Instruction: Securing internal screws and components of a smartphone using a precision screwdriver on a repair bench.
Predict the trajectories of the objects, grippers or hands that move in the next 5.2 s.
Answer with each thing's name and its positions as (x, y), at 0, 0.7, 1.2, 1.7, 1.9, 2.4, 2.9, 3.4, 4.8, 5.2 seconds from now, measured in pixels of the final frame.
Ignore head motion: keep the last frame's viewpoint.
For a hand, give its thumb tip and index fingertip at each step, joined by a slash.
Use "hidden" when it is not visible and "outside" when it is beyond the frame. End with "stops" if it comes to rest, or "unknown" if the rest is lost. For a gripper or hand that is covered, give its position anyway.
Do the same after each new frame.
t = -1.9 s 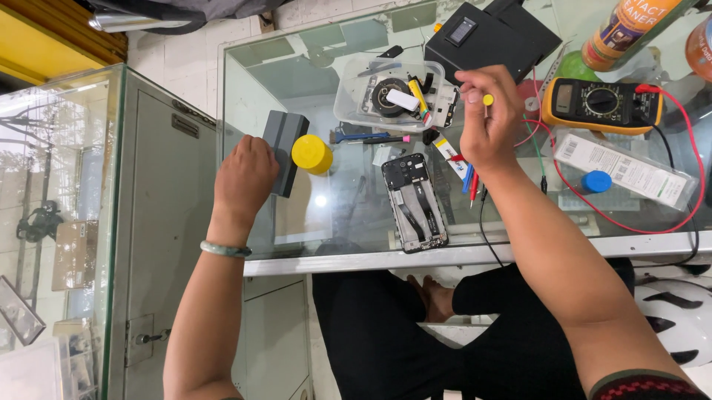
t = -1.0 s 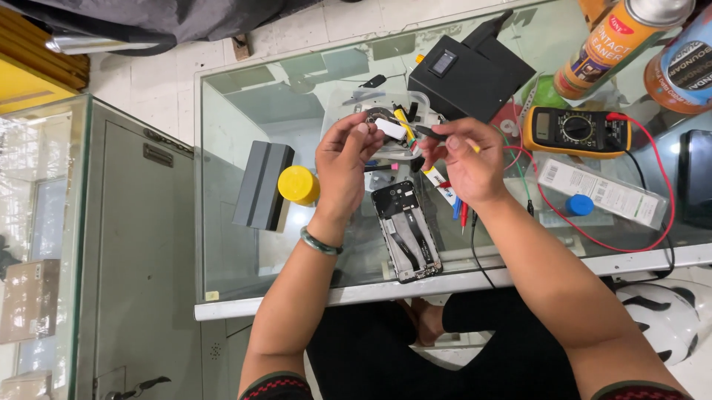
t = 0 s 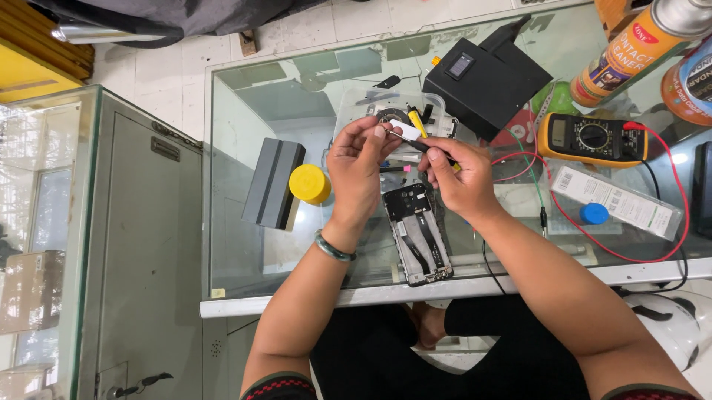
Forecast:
black precision screwdriver with yellow cap: (423, 148) (427, 148) (433, 146) (434, 141) (439, 148) (466, 129) (458, 151) (459, 153) (465, 155) (438, 164)
left hand: (380, 130)/(375, 117) (385, 134)/(379, 120) (381, 134)/(378, 123) (375, 129)/(375, 117) (377, 129)/(372, 114) (381, 131)/(355, 105) (402, 145)/(372, 122) (401, 147)/(372, 123) (404, 149)/(383, 118) (355, 130)/(374, 119)
right hand: (432, 148)/(421, 144) (429, 147)/(424, 141) (438, 148)/(435, 134) (439, 147)/(438, 134) (434, 147)/(433, 141) (474, 126)/(463, 122) (458, 150)/(453, 147) (458, 153)/(452, 151) (463, 153)/(455, 147) (432, 164)/(427, 153)

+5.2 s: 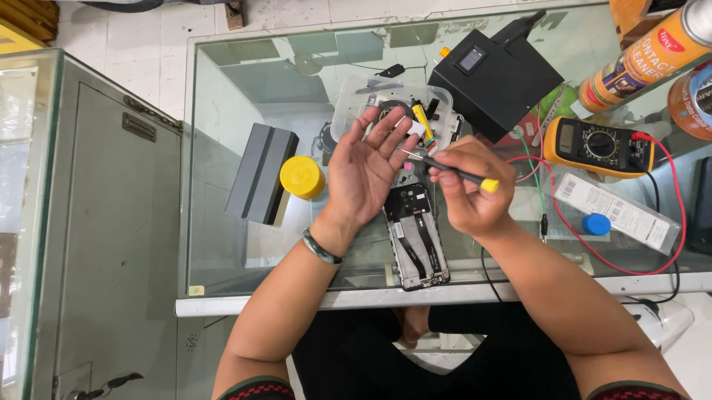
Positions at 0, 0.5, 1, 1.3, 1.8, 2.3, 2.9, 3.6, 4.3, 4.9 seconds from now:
black precision screwdriver with yellow cap: (449, 169) (403, 162) (454, 124) (510, 86) (463, 100) (452, 98) (459, 97) (455, 97) (450, 99) (460, 102)
left hand: (356, 124)/(378, 113) (340, 124)/(382, 114) (354, 129)/(343, 106) (365, 134)/(374, 119) (388, 139)/(385, 122) (408, 150)/(384, 115) (399, 133)/(388, 135) (358, 115)/(354, 111) (399, 141)/(395, 132) (398, 123)/(404, 112)
right hand: (443, 168)/(438, 155) (396, 174)/(387, 175) (435, 145)/(427, 139) (483, 102)/(485, 95) (448, 117)/(439, 109) (442, 118)/(429, 110) (441, 116)/(434, 108) (439, 116)/(434, 110) (433, 117)/(427, 111) (444, 118)/(437, 112)

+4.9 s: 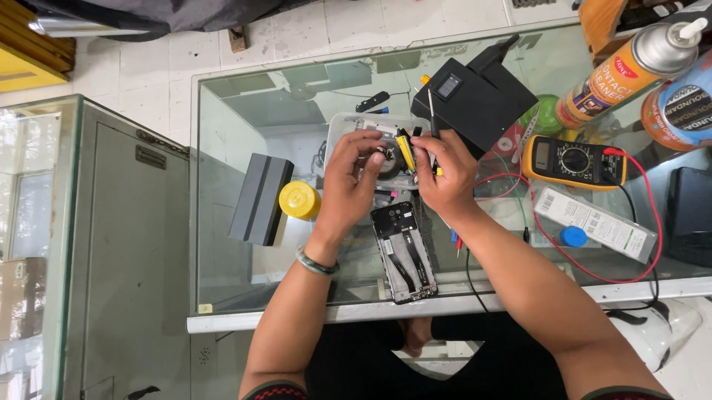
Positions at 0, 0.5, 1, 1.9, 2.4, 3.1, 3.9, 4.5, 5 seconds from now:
black precision screwdriver with yellow cap: (434, 131) (437, 147) (433, 157) (432, 154) (432, 157) (432, 157) (432, 157) (430, 155) (415, 151)
small metal piece with screws: (386, 152) (391, 167) (395, 170) (396, 174) (397, 176) (400, 179) (402, 177) (397, 175) (391, 166)
left hand: (377, 153)/(382, 143) (384, 171)/(389, 154) (388, 175)/(391, 159) (391, 175)/(384, 158) (391, 176)/(385, 159) (393, 180)/(385, 161) (393, 180)/(384, 161) (391, 179)/(383, 166) (386, 168)/(380, 159)
right hand: (420, 145)/(413, 140) (412, 163)/(413, 160) (403, 171)/(407, 168) (407, 173)/(410, 167) (406, 174)/(409, 169) (408, 176)/(409, 172) (404, 182)/(410, 170) (405, 178)/(410, 167) (401, 167)/(397, 165)

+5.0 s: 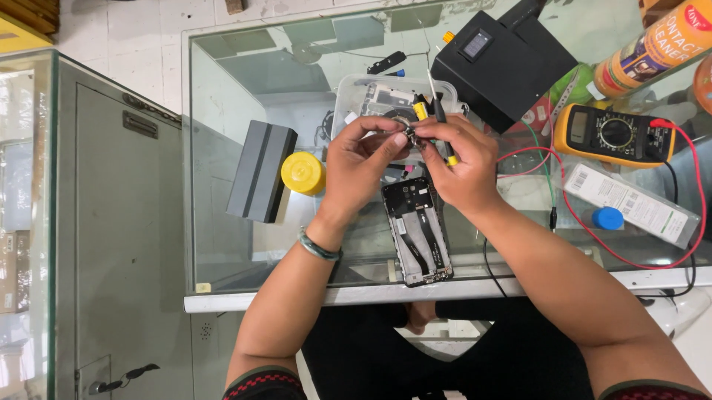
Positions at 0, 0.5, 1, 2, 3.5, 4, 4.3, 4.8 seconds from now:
black precision screwdriver with yellow cap: (441, 116) (452, 104) (410, 130) (422, 140) (422, 140) (422, 140) (422, 140) hidden
opened smartphone: (417, 231) (417, 231) (417, 231) (417, 231) (417, 231) (423, 226) (413, 237) (424, 158)
small metal piece with screws: (409, 134) (374, 123) hidden hidden hidden hidden hidden hidden
left hand: (403, 137)/(396, 126) (375, 128)/(382, 104) (373, 126)/(384, 94) (370, 280)/(380, 271) (325, 350)/(322, 354) (444, 221)/(379, 191) (434, 224)/(385, 182) (432, 138)/(429, 74)
right hand: (422, 136)/(417, 132) (448, 114)/(466, 81) (420, 130)/(413, 126) (531, 117)/(508, 113) (435, 163)/(448, 161) (445, 149)/(452, 152) (443, 133)/(449, 137) (471, 122)/(476, 114)

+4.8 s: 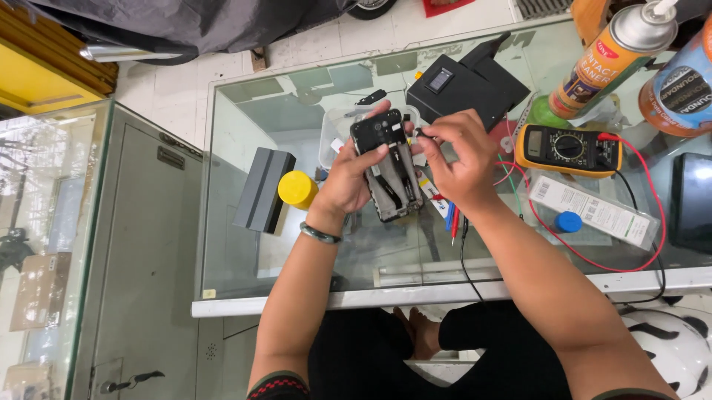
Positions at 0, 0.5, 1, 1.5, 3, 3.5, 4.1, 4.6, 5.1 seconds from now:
opened smartphone: (387, 166) (389, 193) (385, 191) (385, 192) (382, 190) (376, 185) (362, 169) (369, 174) (380, 180)
left hand: (392, 149)/(390, 101) (349, 145)/(407, 127) (346, 149)/(400, 129) (347, 150)/(404, 129) (337, 140)/(399, 130) (323, 142)/(381, 121) (310, 141)/(361, 107) (318, 138)/(373, 113) (337, 134)/(382, 119)
right hand: (422, 135)/(425, 128) (395, 152)/(387, 149) (399, 151)/(383, 154) (397, 149)/(384, 149) (364, 187)/(362, 140) (362, 192)/(365, 137) (359, 204)/(356, 147) (394, 160)/(377, 157) (404, 146)/(393, 145)

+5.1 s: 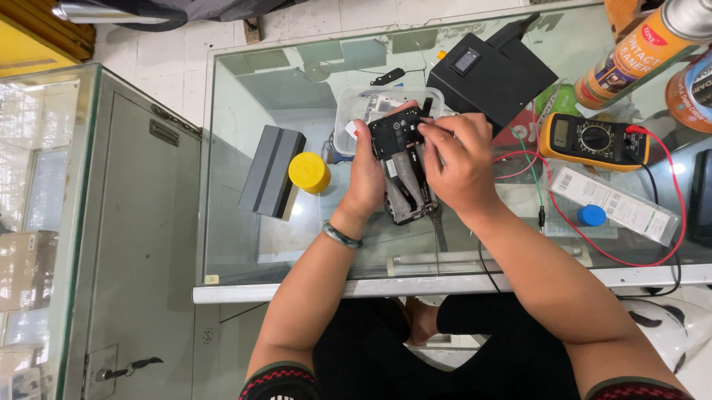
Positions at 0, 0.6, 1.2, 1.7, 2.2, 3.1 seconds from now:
opened smartphone: (403, 166) (410, 180) (414, 183) (423, 177) (413, 170) (411, 189)
left hand: (359, 113)/(406, 99) (385, 126)/(420, 117) (391, 155)/(445, 133) (376, 172)/(448, 146) (357, 150)/(446, 125) (372, 130)/(430, 114)
right hand: (431, 130)/(420, 128) (432, 131)/(418, 129) (440, 148)/(421, 145) (461, 144)/(446, 136) (417, 191)/(397, 198) (412, 153)/(394, 166)

